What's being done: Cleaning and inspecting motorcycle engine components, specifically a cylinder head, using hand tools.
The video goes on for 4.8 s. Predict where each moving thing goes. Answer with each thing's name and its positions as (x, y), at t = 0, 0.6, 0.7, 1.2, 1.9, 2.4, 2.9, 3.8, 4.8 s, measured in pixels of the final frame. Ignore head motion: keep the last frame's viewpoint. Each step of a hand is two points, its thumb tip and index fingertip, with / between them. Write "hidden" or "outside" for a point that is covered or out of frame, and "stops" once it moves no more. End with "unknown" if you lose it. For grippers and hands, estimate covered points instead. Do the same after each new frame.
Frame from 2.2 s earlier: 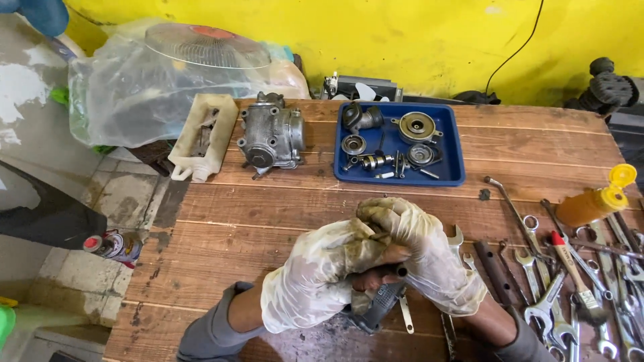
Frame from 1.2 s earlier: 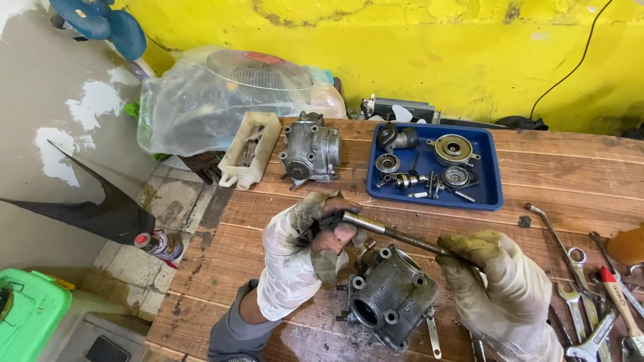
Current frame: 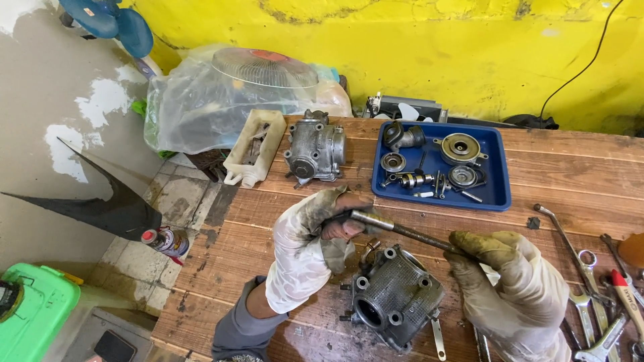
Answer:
long dark threaded bolt: (428, 240) (427, 240) (427, 240) (426, 242) (426, 250) (435, 242) (436, 246) (432, 243) (411, 247)
short hollow steel rocker shaft: (372, 219) (373, 219) (374, 219) (375, 225) (402, 267) (381, 230) (377, 224) (375, 219) (358, 221)
left hand: (358, 225)/(353, 205) (334, 213)/(349, 218) (325, 201)/(350, 215) (350, 226)/(362, 210) (387, 281)/(396, 253) (358, 242)/(351, 214) (347, 230)/(340, 203) (340, 211)/(335, 212) (326, 196)/(359, 209)
right hand: (456, 248)/(470, 242) (445, 248)/(456, 238) (445, 248)/(457, 238) (440, 249)/(447, 238) (439, 239)/(435, 227) (457, 250)/(461, 235) (461, 257)/(471, 243) (458, 254)/(462, 247) (435, 272)/(437, 255)

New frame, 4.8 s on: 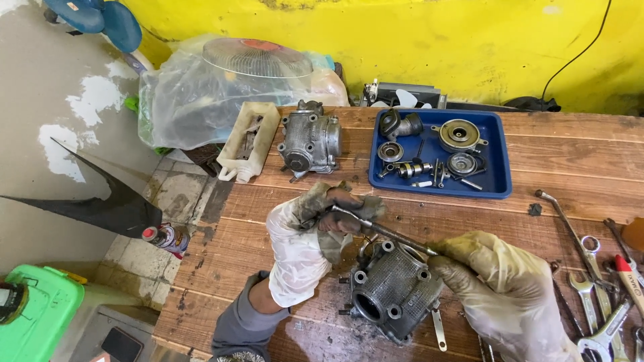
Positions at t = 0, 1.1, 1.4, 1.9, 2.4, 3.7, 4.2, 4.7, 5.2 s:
short hollow steel rocker shaft: (352, 215) (346, 212) (347, 212) (344, 211) (345, 210) (347, 207) (349, 211) (352, 199) (359, 203)
left hand: (317, 191)/(352, 203) (312, 197)/(338, 198) (312, 193)/(334, 199) (315, 196)/(335, 195) (310, 194)/(330, 192) (345, 207)/(337, 193) (322, 196)/(336, 189) (333, 189)/(345, 194) (342, 191)/(360, 196)
right hand: (432, 265)/(435, 248) (439, 267)/(430, 258) (432, 268)/(439, 254) (437, 267)/(436, 251) (439, 266)/(445, 246) (433, 265)/(443, 237) (431, 264)/(440, 244) (449, 254)/(456, 235) (446, 249)/(453, 232)

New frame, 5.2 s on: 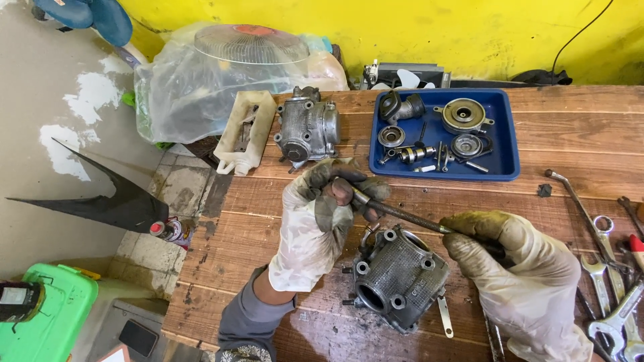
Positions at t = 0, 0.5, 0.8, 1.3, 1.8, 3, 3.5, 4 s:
long dark threaded bolt: (415, 219) (418, 216) (415, 216) (420, 226) (414, 228) (426, 260) outside outside
short hollow steel rocker shaft: (355, 193) (360, 193) (359, 194) (360, 199) (357, 200) (365, 220) (384, 326) (399, 359)
left hand: (336, 182)/(355, 186) (339, 184)/(359, 185) (337, 183)/(354, 182) (352, 193)/(358, 197) (353, 194)/(357, 192) (362, 213)/(361, 203) (378, 326)/(374, 311) (377, 341)/(383, 340)
right hand: (449, 238)/(456, 220) (449, 232)/(460, 219) (457, 241)/(457, 225) (441, 248)/(449, 227) (436, 252)/(445, 225) (447, 280)/(448, 250) outside outside

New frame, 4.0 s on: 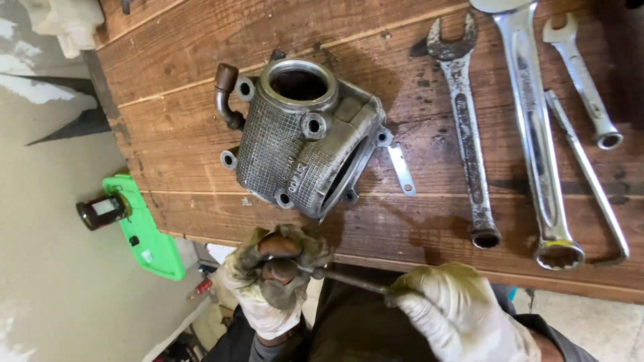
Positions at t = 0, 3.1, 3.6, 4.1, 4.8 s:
long dark threaded bolt: (358, 283) (368, 228) (419, 226) (463, 224) (360, 291)
short hollow steel rocker shaft: (305, 268) hidden hidden (404, 171) (299, 271)
left hand: (277, 251)/(292, 243) (298, 239)/(249, 212) (307, 233)/(267, 204) (264, 239)/(240, 208) (278, 279)/(299, 263)
right hand: (403, 299)/(392, 289) (408, 311)/(423, 284) unknown

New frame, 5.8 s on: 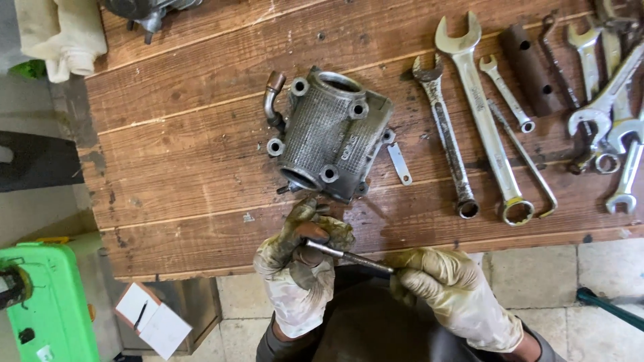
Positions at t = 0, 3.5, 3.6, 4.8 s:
long dark threaded bolt: (370, 264) hidden (439, 226) (426, 226)
short hollow steel rocker shaft: (324, 248) outside (285, 35) (294, 191)
left hand: (300, 261)/(310, 222) (315, 6)/outside (282, 82)/(266, 40) (296, 198)/(281, 156)

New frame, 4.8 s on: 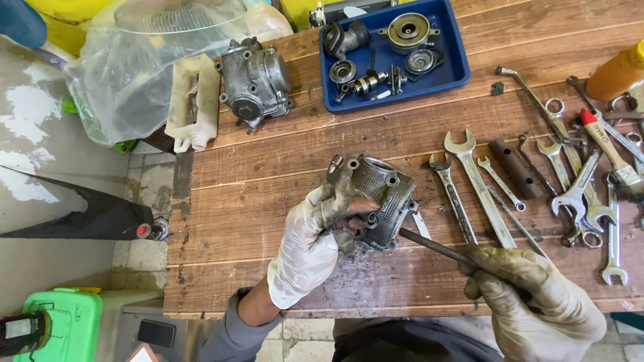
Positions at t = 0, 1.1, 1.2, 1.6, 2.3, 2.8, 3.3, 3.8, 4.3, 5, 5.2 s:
long dark threaded bolt: (445, 250) (420, 240) (419, 241) (413, 242) (414, 250) (409, 249) (407, 250) (416, 256) (415, 254) (402, 247) (403, 247)
left hand: (354, 229)/(350, 199) (352, 221)/(379, 206) (344, 221)/(376, 207) (349, 219)/(375, 210) (344, 226)/(371, 209) (350, 229)/(373, 217) (331, 232)/(371, 214) (335, 232)/(376, 220) (337, 231)/(375, 215) (337, 228)/(375, 215) (353, 231)/(373, 216)
right hand: (477, 273)/(486, 253) (447, 251)/(455, 239) (446, 254)/(452, 245) (447, 258)/(446, 248) (437, 256)/(449, 247) (439, 261)/(438, 255) (436, 266)/(433, 256) (420, 274)/(433, 253) (419, 270)/(434, 248) (422, 265)/(423, 256) (422, 265)/(423, 255)

